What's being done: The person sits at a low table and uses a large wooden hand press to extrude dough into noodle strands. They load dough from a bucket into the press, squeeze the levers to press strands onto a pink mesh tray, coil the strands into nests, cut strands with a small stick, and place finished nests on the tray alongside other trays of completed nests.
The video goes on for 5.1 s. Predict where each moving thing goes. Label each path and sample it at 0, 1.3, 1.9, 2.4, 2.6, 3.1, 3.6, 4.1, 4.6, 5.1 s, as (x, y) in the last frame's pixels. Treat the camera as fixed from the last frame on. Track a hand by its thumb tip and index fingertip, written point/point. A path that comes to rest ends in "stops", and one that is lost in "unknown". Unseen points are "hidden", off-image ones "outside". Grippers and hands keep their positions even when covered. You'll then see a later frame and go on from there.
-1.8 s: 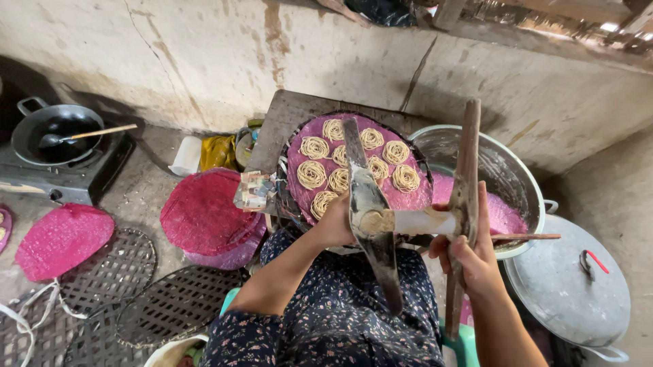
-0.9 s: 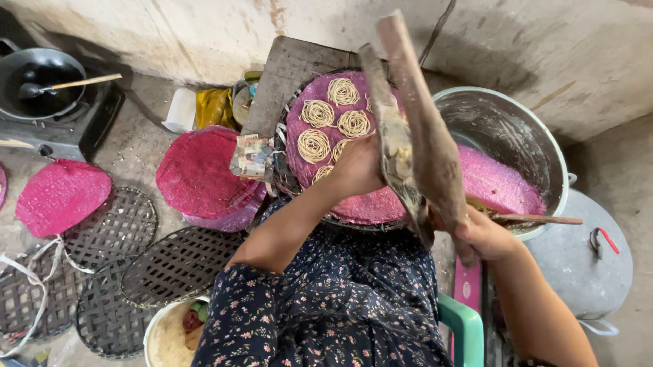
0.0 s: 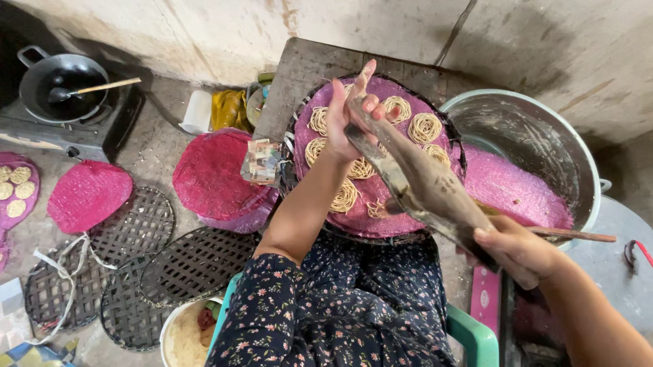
wooden press half with dough barrel: (410, 196) (433, 207) (486, 193) (465, 183) (468, 196) (476, 180) (470, 199) (524, 194) (578, 205) (486, 210)
wooden press half with plunger: (431, 183) (445, 204) (481, 185) (471, 166) (471, 180) (487, 175) (479, 194) (503, 184) (575, 193) (495, 198)
left hand: (329, 78)/(372, 60) (409, 186)/(415, 186) (379, 132)/(391, 119) (360, 53)/(408, 36) (358, 65)/(401, 51) (357, 56)/(404, 38) (352, 77)/(400, 67) (419, 162)/(416, 182) (371, 126)/(371, 102) (255, 158)/(262, 144)
right hand: (476, 230)/(456, 229) (470, 269)/(460, 242) (484, 250)/(464, 233) (481, 205)/(469, 228) (485, 215)/(472, 227) (495, 219)/(492, 206) (477, 234)/(472, 234) (491, 229)/(479, 222) (534, 229)/(519, 236) (489, 213)/(489, 213)

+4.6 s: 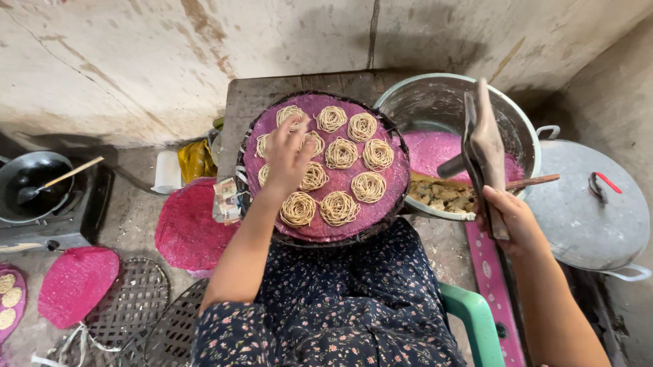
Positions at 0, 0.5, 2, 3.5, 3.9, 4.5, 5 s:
wooden press half with dough barrel: (470, 158) (433, 181) (425, 181) stops
wooden press half with plunger: (489, 148) (444, 171) (435, 167) stops
blue fluted mold: hidden hidden (267, 180) (268, 186) (264, 202) (254, 210) (254, 210)
yellow fluted mold: hidden hidden hidden hidden (208, 216) (312, 188) (376, 214)
left hand: (313, 141)/(308, 120) (214, 201)/(219, 186) (247, 183)/(244, 185) (291, 207)/(246, 157) (241, 225)/(170, 190) (329, 208)/(295, 149) (336, 212)/(301, 149)
right hand: (492, 189)/(482, 200) (455, 187)/(456, 187) (489, 175)/(494, 171) (266, 206)/(259, 158) (265, 213)/(269, 173) (319, 210)/(315, 158) (371, 229)/(383, 193)

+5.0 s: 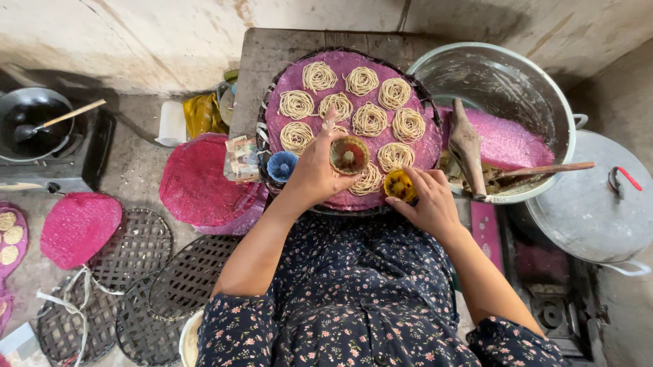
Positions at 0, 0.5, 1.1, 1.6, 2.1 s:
olive green fluted mold: (349, 155) (385, 160) (418, 102) (419, 108) (419, 108)
pink fluted mold: hidden hidden (314, 65) (334, 66) (332, 63)
left hand: (358, 179)/(330, 108) (385, 184)/(388, 112) (330, 78)/(279, 24) (345, 84)/(319, 23) (268, 104)/(244, 69)
right hand: (389, 200)/(406, 164) (378, 181)/(384, 136) (406, 117)/(430, 77) (430, 136)/(458, 101) (442, 189)/(447, 175)

